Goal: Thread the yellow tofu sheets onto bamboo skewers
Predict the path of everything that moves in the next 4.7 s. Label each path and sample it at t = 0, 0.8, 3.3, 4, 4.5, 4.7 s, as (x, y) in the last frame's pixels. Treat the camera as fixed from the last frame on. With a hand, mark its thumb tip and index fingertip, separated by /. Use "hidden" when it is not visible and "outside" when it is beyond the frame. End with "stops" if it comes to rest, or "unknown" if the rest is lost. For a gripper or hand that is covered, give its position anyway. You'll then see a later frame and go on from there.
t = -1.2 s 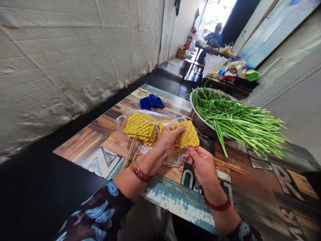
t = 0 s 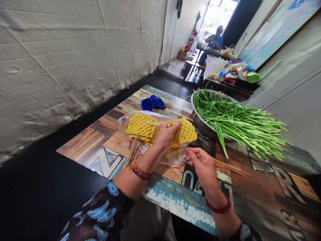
yellow scored tofu sheet: (185, 131) (187, 128) (143, 129) (144, 125) (148, 126) (148, 126)
bamboo skewer: (190, 153) (194, 150) (133, 157) (135, 151) hidden hidden
left hand: (185, 122)/(183, 122) (174, 113)/(182, 122) (142, 112)/(144, 106) (138, 115)/(142, 106) (157, 145)/(158, 136) (174, 159)/(178, 153)
right hand: (188, 151)/(186, 151) (194, 148)/(191, 149) (134, 152)/(139, 148) (128, 151)/(130, 149) (180, 162)/(175, 160) (204, 158)/(197, 154)

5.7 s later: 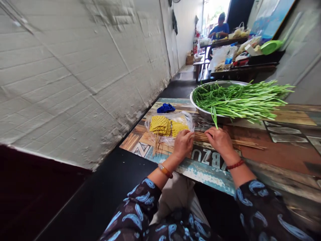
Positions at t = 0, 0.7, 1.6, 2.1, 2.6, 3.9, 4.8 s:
bamboo skewer: hidden hidden hidden hidden hidden (215, 133) (207, 138)
left hand: (193, 137)/(195, 133) (197, 133)/(196, 132) (177, 128)/(178, 129) (167, 127)/(168, 128) (179, 129)/(180, 130) (197, 147)/(199, 137) (175, 132)/(174, 127)
right hand: (206, 133)/(204, 135) (203, 133)/(201, 135) (212, 132)/(210, 134) (204, 135)/(206, 127) (199, 137)/(193, 134) (217, 135)/(214, 135) (203, 138)/(197, 135)

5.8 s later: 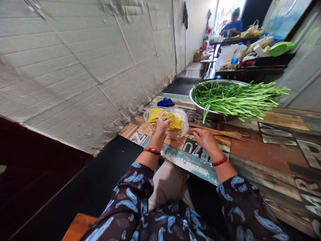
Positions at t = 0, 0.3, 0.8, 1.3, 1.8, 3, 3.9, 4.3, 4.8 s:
yellow scored tofu sheet: (174, 121) (175, 122) (190, 127) (195, 118) (189, 111) (180, 113) stops
bamboo skewer: (198, 133) (197, 129) (202, 127) (206, 123) (206, 119) (194, 129) (192, 140) stops
left hand: (172, 122)/(166, 112) (171, 122)/(171, 110) (189, 120)/(191, 111) (188, 119)/(195, 122) (191, 113)/(191, 109) (182, 114)/(183, 111) (184, 115)/(184, 112) stops
right hand: (194, 132)/(190, 131) (192, 127)/(191, 128) (193, 127)/(192, 129) (199, 121)/(197, 120) (198, 118)/(196, 117) (192, 128)/(189, 125) (188, 132)/(185, 127) stops

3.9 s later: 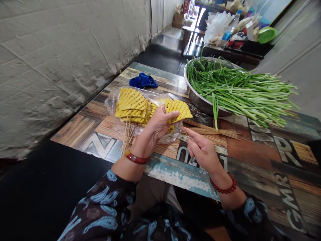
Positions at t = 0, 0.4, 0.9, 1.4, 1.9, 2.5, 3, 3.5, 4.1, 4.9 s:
left hand: (184, 114)/(180, 108) (184, 114)/(179, 108) (185, 114)/(180, 108) (185, 115)/(181, 108) (184, 114)/(180, 108) (185, 115)/(180, 108) (186, 116)/(181, 108) (188, 117)/(182, 107) (190, 119)/(185, 107) (188, 116)/(184, 107)

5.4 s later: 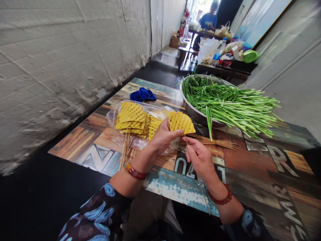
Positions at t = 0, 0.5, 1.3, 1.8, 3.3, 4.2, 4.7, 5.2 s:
left hand: (188, 132)/(183, 121) (189, 133)/(184, 121) (188, 133)/(183, 121) (189, 133)/(185, 122) (188, 130)/(185, 124) (186, 126)/(185, 124) stops

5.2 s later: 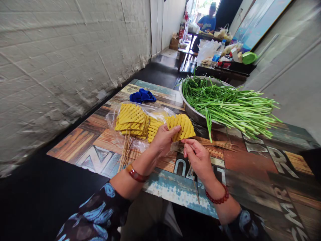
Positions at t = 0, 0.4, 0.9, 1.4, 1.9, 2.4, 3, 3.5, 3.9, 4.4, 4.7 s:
bamboo skewer: (191, 163) (191, 161) (191, 160) (192, 159) (192, 159) (191, 157) (192, 156) stops
left hand: (185, 127)/(184, 125) (182, 124)/(182, 124) (182, 125)/(181, 124) (181, 126)/(181, 123) (182, 125)/(182, 123) (182, 125)/(181, 122) (180, 123)/(180, 122) (184, 128)/(183, 123) (185, 128)/(184, 124) (182, 124)/(182, 123) (184, 126)/(184, 125)

